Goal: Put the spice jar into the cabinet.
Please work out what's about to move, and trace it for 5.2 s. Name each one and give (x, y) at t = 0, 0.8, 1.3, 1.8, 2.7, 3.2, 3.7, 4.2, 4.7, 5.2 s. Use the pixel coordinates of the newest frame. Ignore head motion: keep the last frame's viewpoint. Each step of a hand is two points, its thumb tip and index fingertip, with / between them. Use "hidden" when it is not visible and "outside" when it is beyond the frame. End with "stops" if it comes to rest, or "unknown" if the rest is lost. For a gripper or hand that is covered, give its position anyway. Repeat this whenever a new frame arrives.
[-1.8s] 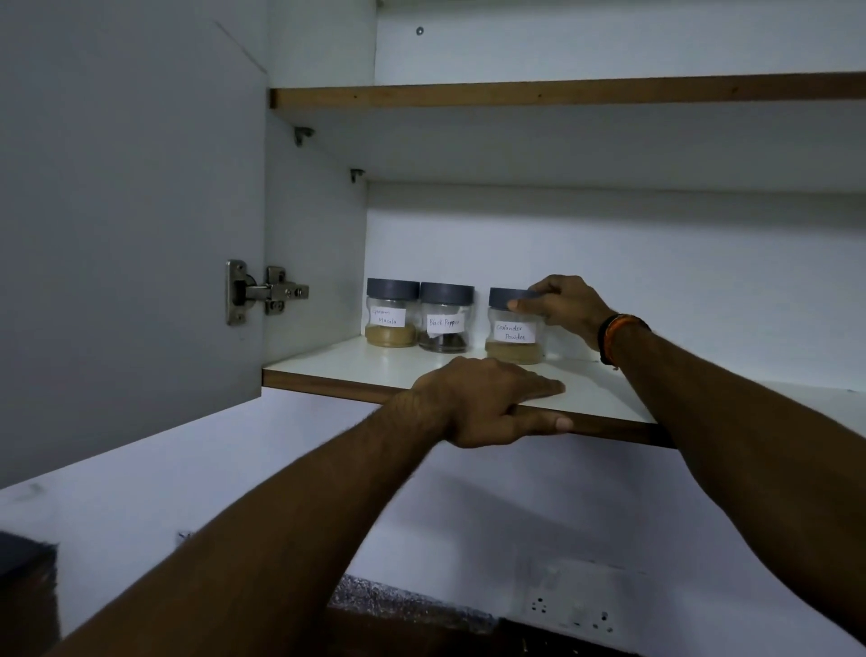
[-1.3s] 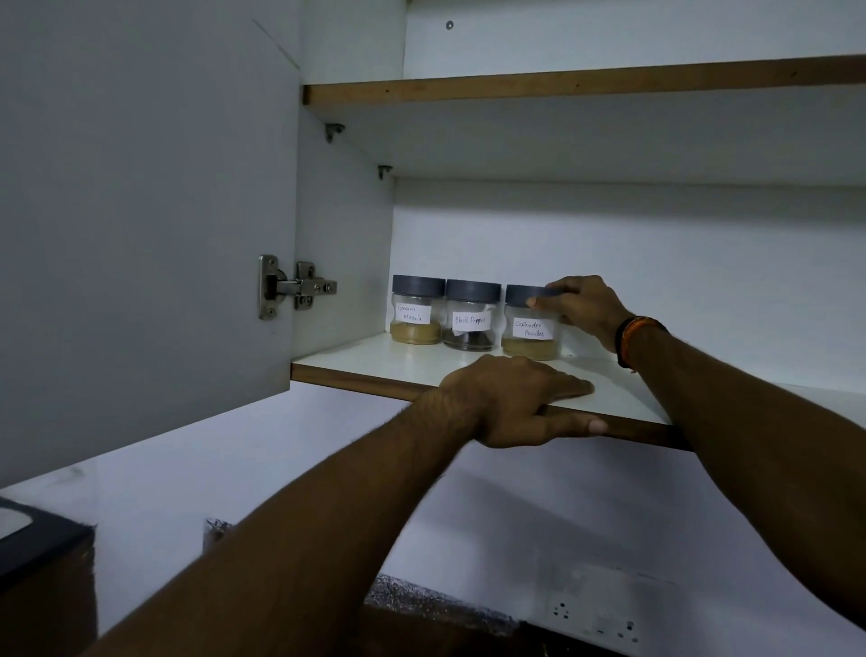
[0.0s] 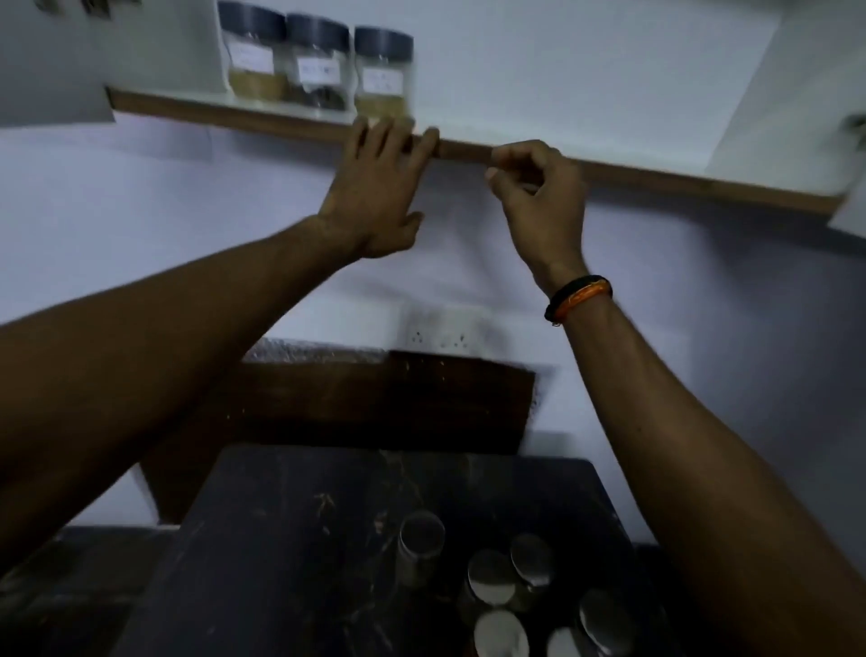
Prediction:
steel-lidded red chilli powder jar: (501, 639) (501, 639) (501, 639) (472, 652) (467, 523) (466, 430) (477, 297) (518, 131) (522, 28) (516, 25)
left hand: (417, 217)/(423, 136) (466, 627)/(471, 560) (457, 656)/(461, 596) (419, 619)/(434, 607) (445, 555)/(448, 505) (456, 474)/(444, 414) (464, 347)/(449, 294) (509, 206)/(477, 128) (524, 101)/(485, 21) (465, 147)/(454, 125)
right hand: (494, 176)/(496, 163) (495, 590)/(495, 576) (460, 655)/(517, 600) (461, 653)/(484, 595) (487, 488)/(488, 457) (489, 390)/(485, 367) (507, 256)/(493, 236) (554, 66)/(529, 67) outside outside

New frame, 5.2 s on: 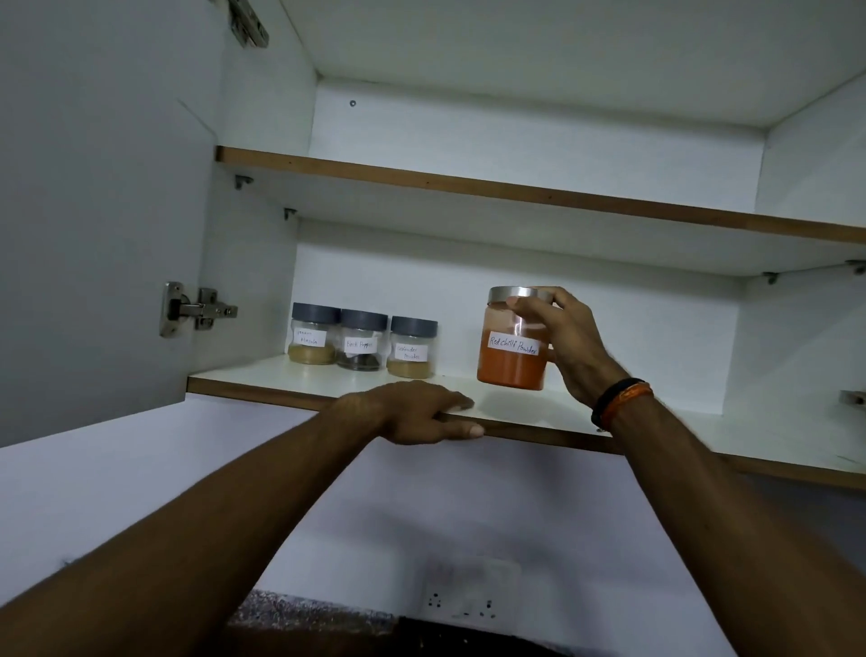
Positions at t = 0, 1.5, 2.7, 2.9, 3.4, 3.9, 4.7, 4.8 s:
steel-lidded red chilli powder jar: (516, 337) (461, 352) stops
left hand: (478, 426)/(469, 398) (475, 419)/(459, 395) (475, 489)/(475, 410) (508, 651)/(526, 561) outside outside outside outside
right hand: (516, 303)/(522, 298) (464, 334)/(469, 322) (525, 510)/(522, 496) (535, 643)/(530, 633) outside outside outside outside

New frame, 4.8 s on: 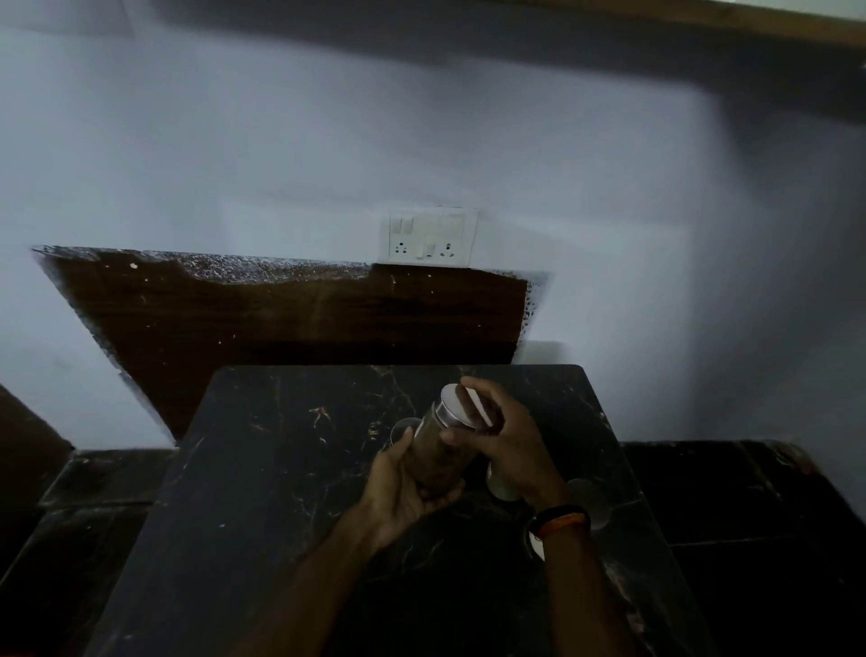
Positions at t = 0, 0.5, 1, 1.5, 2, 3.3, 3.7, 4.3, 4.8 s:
steel-lidded cinnamon jar: (448, 438) (466, 382) (468, 332) (487, 200) outside outside outside outside outside
left hand: (415, 431)/(442, 438) (452, 406)/(447, 373) (460, 380)/(442, 323) (471, 269)/(450, 197) (519, 62)/outside outside outside stops
right hand: (443, 435)/(461, 380) (482, 359)/(501, 329) (491, 290)/(487, 274) (500, 143)/(500, 129) outside outside outside outside outside

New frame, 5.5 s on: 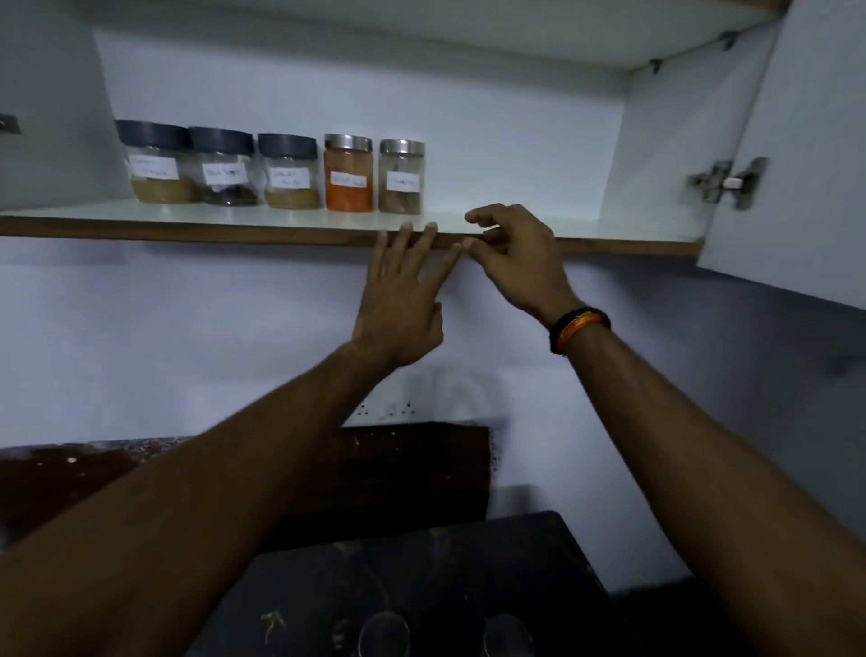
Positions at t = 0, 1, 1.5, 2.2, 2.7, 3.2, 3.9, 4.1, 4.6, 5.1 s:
steel-lidded cloves jar: hidden outside outside outside outside (461, 647) (471, 477) (479, 388) (513, 234) (529, 181)
left hand: (438, 309)/(450, 244) outside outside outside outside outside/(437, 632) (461, 519)/(443, 469) (469, 431)/(447, 382) (491, 277)/(475, 232) (472, 251)/(458, 229)
right hand: (470, 243)/(469, 220) outside outside outside outside/(497, 616) (490, 608)/(475, 588) (494, 436)/(476, 427) (500, 348)/(485, 339) (526, 189)/(516, 186) (536, 135)/(544, 118)

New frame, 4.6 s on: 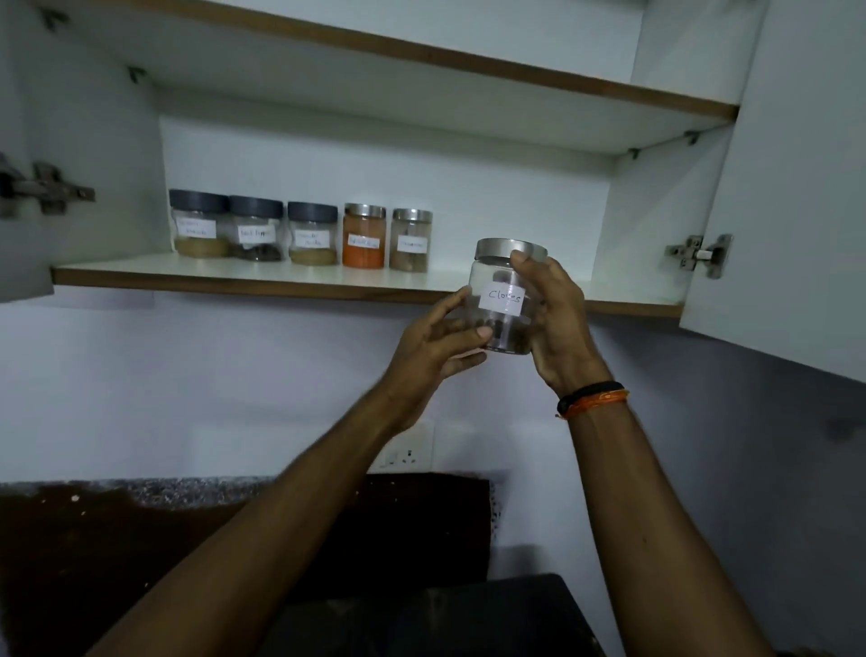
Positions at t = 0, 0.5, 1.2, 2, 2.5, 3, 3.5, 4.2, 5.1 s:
steel-lidded cloves jar: (505, 297) (520, 251) (478, 243) (455, 245) stops
left hand: (486, 333)/(473, 293) (471, 308)/(460, 288) (473, 301)/(469, 282) (473, 300)/(468, 281) (472, 299)/(469, 280) (473, 299)/(477, 281) (490, 359)/(497, 311) outside/(528, 642) outside
right hand: (516, 260)/(508, 256) (525, 215)/(533, 200) (473, 217)/(484, 215) (463, 228)/(469, 219) (460, 229)/(470, 214) (490, 239)/(488, 233) (545, 315)/(544, 302) (577, 655)/(565, 656) outside

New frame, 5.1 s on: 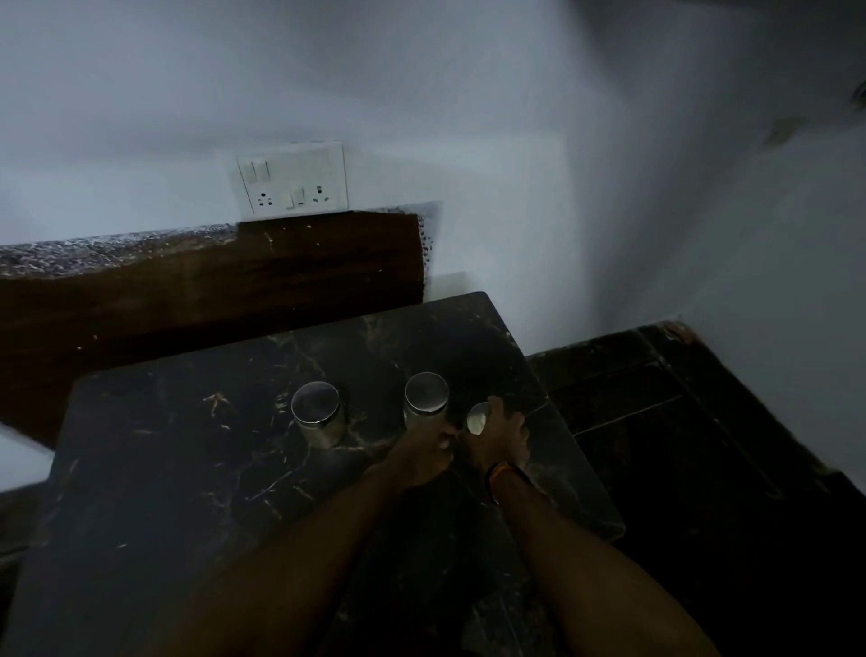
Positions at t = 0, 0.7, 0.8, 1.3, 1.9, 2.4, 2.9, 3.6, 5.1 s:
steel-lidded black pepper jar: (483, 427) (415, 436) (407, 432) (384, 379) (372, 261) outside outside outside outside
left hand: (444, 453)/(453, 436) (384, 426)/(412, 440) (378, 426)/(403, 432) (376, 404)/(376, 375) (378, 296)/(360, 250) (375, 59)/outside outside outside outside
right hand: (453, 433)/(492, 398) (418, 441)/(425, 395) (416, 428)/(420, 382) (396, 348)/(413, 326) (396, 223)/(392, 210) outside outside outside outside

